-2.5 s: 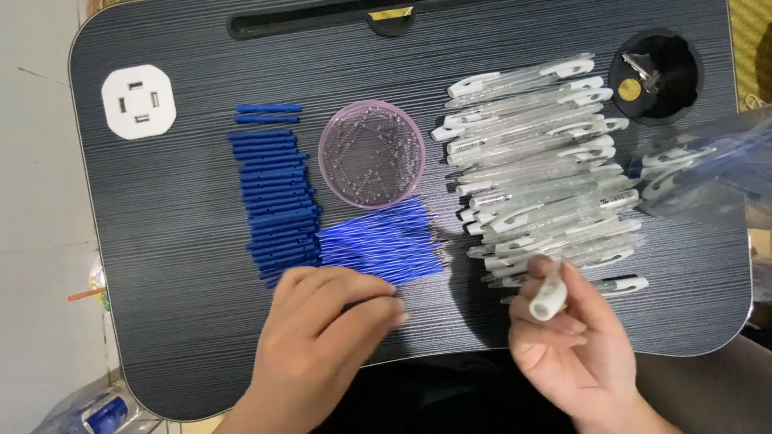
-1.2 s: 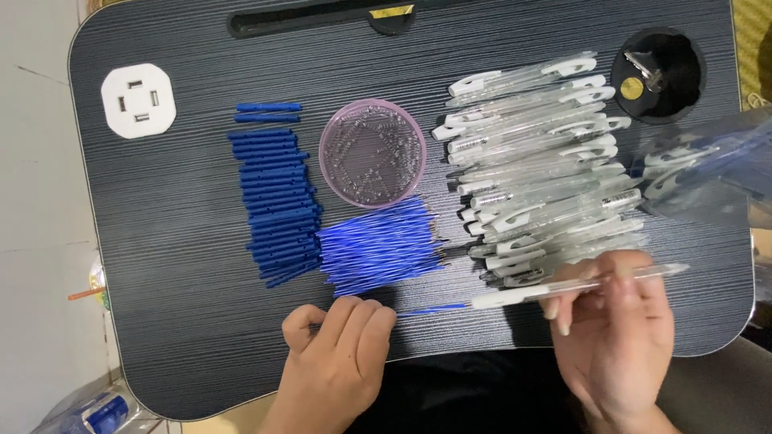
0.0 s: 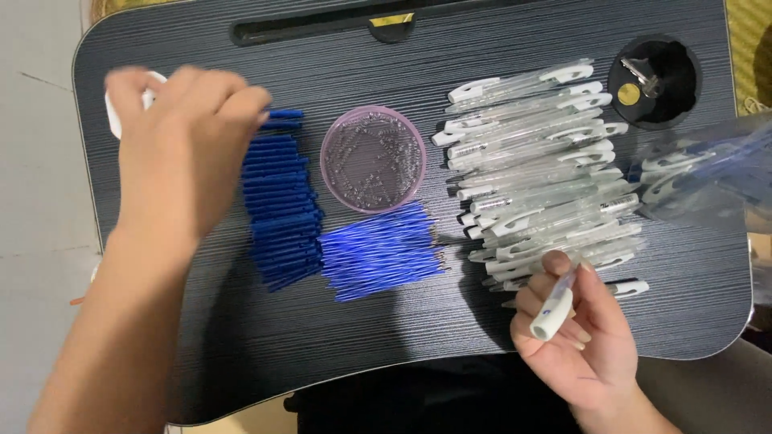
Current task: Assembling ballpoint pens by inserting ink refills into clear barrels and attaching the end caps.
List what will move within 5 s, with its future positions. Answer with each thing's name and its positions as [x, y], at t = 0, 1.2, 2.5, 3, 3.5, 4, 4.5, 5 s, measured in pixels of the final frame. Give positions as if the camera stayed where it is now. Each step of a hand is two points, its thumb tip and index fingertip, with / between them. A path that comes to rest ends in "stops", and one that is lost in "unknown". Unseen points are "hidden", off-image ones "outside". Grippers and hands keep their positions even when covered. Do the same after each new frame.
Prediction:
clear pen barrel with white clip: [558, 300] [543, 289] [482, 344] hidden hidden hidden hidden hidden
clear pen barrel with white clip: [581, 295] [581, 295] [581, 295] [581, 295] [581, 295] [599, 328] [619, 365] [611, 325]
thin blue ink refill: [561, 295] [565, 289] [497, 348] hidden hidden hidden hidden hidden
dark blue pen end plunger: [271, 115] [410, 289] [411, 333] hidden hidden hidden hidden hidden
left hand: [233, 108]/[249, 123] [358, 290]/[390, 256] [382, 329]/[381, 339] [360, 331]/[379, 306] [377, 325]/[396, 319] [384, 199]/[388, 192] [361, 180]/[369, 182] [450, 301]/[462, 304]
right hand: [579, 267]/[568, 275] [583, 291]/[568, 288] [522, 363]/[508, 345] unknown

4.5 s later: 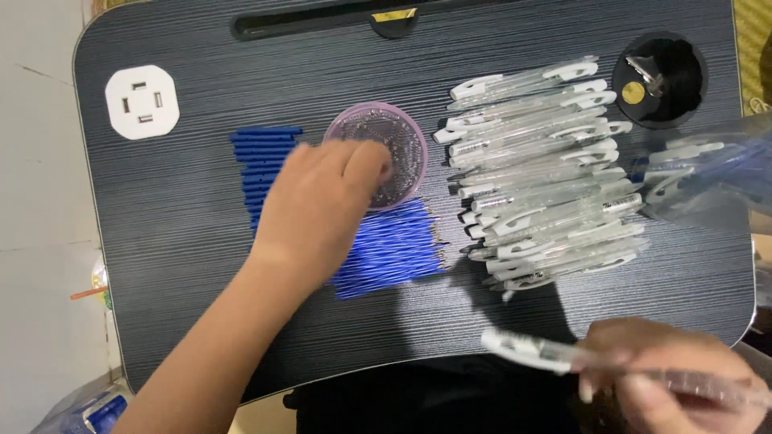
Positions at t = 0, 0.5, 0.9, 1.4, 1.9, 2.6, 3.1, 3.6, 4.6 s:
clear pen barrel with white clip: [625, 369] [616, 328] [577, 299] [598, 284] [597, 286] [588, 300] [567, 295] [500, 311] [461, 386]
thin blue ink refill: hidden hidden hidden [394, 283] [421, 311] [588, 298] [573, 288] [512, 309] [476, 390]
dark blue pen end plunger: hidden [293, 275] [293, 275] [293, 275] [293, 275] [293, 275] [281, 285] [376, 328] [369, 366]
left hand: [364, 178]/[372, 181] [454, 303]/[466, 305] [439, 333]/[433, 299] [385, 287]/[389, 287] [389, 320]/[396, 320] [313, 303]/[272, 298] [260, 298]/[254, 301] [348, 338]/[344, 335] [341, 355]/[350, 361]
right hand: [627, 382]/[618, 359] [630, 329]/[612, 306] [588, 277]/[575, 285] [606, 266]/[594, 270] [618, 278]/[596, 287] [597, 261]/[583, 273] [591, 264]/[575, 277] [523, 305]/[503, 306] [475, 407]/[447, 384]

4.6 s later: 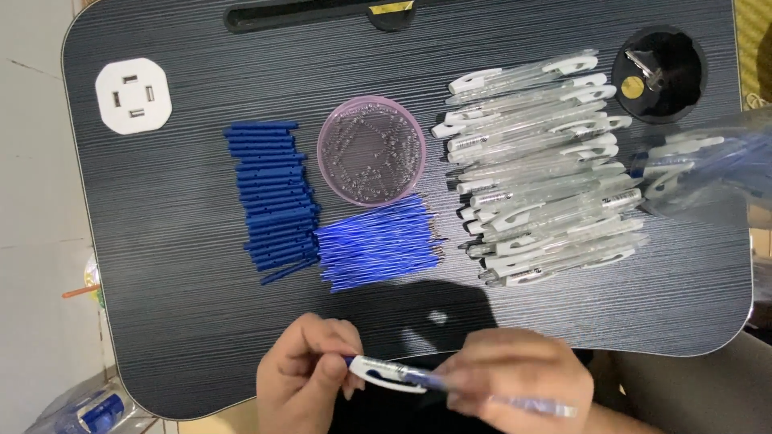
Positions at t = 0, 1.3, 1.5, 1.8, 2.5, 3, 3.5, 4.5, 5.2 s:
clear pen barrel with white clip: [574, 264] [574, 264] [574, 264] [573, 274] [592, 313] [574, 336] [554, 295] [578, 349] [578, 351]
left hand: [339, 356]/[348, 361] [375, 343]/[404, 373] [377, 344]/[406, 375] [372, 345]/[401, 375] [363, 186]/[357, 191] [369, 179]/[363, 178] [411, 290]/[429, 276] [394, 292]/[385, 293] [375, 283]/[379, 286]

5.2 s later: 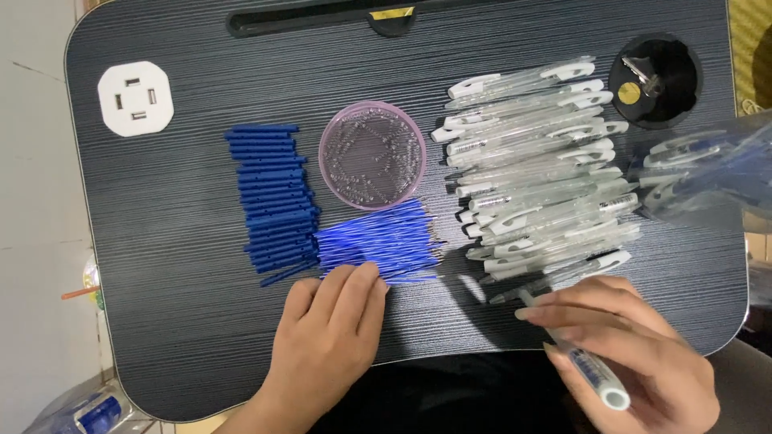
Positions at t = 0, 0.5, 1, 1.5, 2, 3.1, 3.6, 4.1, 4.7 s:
clear pen barrel with white clip: [575, 350] [554, 298] [568, 342] [552, 358] [504, 327] [473, 366] hidden hidden hidden
clear pen barrel with white clip: [561, 277] [561, 277] [561, 277] [561, 277] [561, 277] [561, 277] [561, 277] [561, 277] [577, 422]
thin blue ink refill: [388, 281] [422, 312] [579, 363] [551, 354] [510, 328] [477, 365] hidden hidden hidden
dark blue pen end plunger: [288, 274] [288, 274] [288, 274] [286, 278] [391, 337] [418, 373] hidden hidden hidden
left hand: [375, 283]/[379, 287] [397, 314]/[397, 320] [353, 334]/[297, 319] [268, 304]/[261, 298] [356, 342]/[362, 338] [398, 364]/[380, 398] [349, 382]/[384, 387] [348, 370]/[379, 381] [384, 195]/[372, 187]
right hand: [545, 347]/[554, 334] [522, 286]/[509, 287] [536, 328]/[538, 321] [532, 351]/[523, 332] [474, 346]/[460, 305] [452, 373]/[440, 364] unknown

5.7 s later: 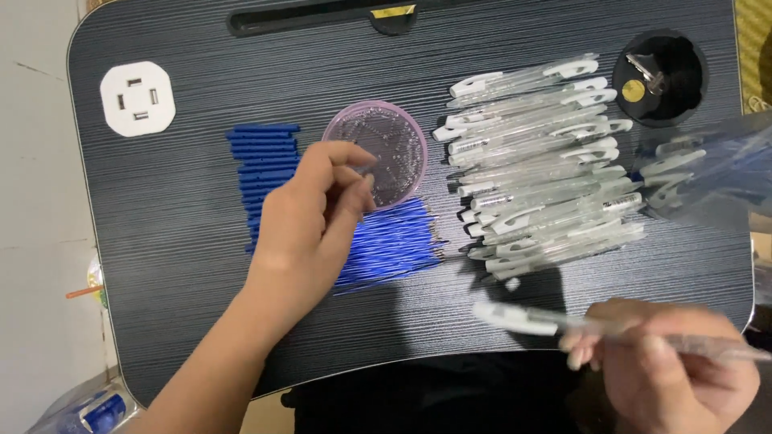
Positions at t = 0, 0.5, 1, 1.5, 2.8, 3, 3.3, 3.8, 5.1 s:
clear pen barrel with white clip: [621, 335] [591, 289] [608, 292] [577, 274] [555, 302] [512, 292] [492, 304] [492, 384] hidden
thin blue ink refill: [387, 281] [392, 285] [397, 289] [401, 292] [560, 295] [523, 289] [506, 300] [500, 386] hidden
dark blue pen end plunger: [289, 274] [289, 274] [289, 274] [289, 274] [295, 277] [309, 303] [374, 327] [362, 373] hidden
left hand: [365, 187]/[369, 164] [438, 289]/[449, 275] [385, 296]/[374, 289] [370, 304]/[368, 302] [286, 287]/[269, 287] [298, 315]/[291, 310] [356, 338]/[345, 328] [342, 341]/[341, 362] [316, 360]/[370, 357]
right hand: [645, 337]/[638, 323] [631, 296]/[615, 285] [622, 260]/[610, 264] [615, 270]/[595, 266] [581, 268]/[571, 275] [559, 280]/[543, 282] [532, 291]/[512, 297] [522, 397]/[499, 392] unknown

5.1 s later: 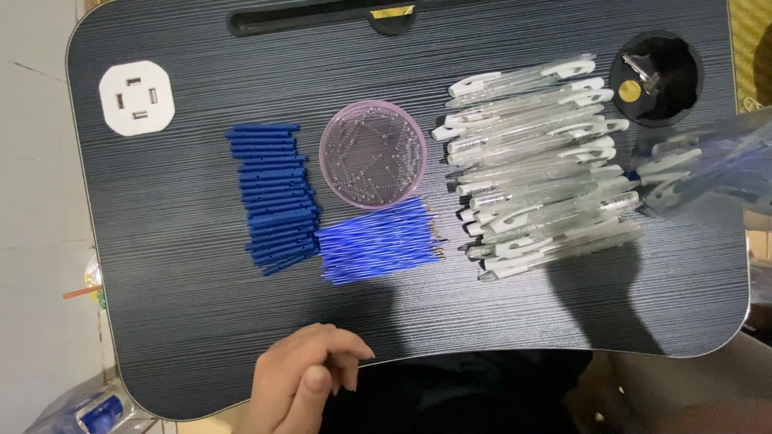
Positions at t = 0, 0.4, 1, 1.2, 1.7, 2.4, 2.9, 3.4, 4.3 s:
clear pen barrel with white clip: [566, 253] [566, 253] [577, 275] [578, 325] [567, 346] [539, 324] [526, 363] [535, 363] [540, 328]
thin blue ink refill: hidden hidden hidden hidden hidden hidden hidden [391, 280] [441, 317]
left hand: [319, 361]/[372, 358] [324, 358]/[376, 353] [348, 323]/[383, 312] [371, 214]/[359, 215] [381, 169]/[380, 178] [468, 330]/[458, 310] [416, 293]/[404, 295] [381, 283]/[377, 282] [403, 328]/[399, 331]

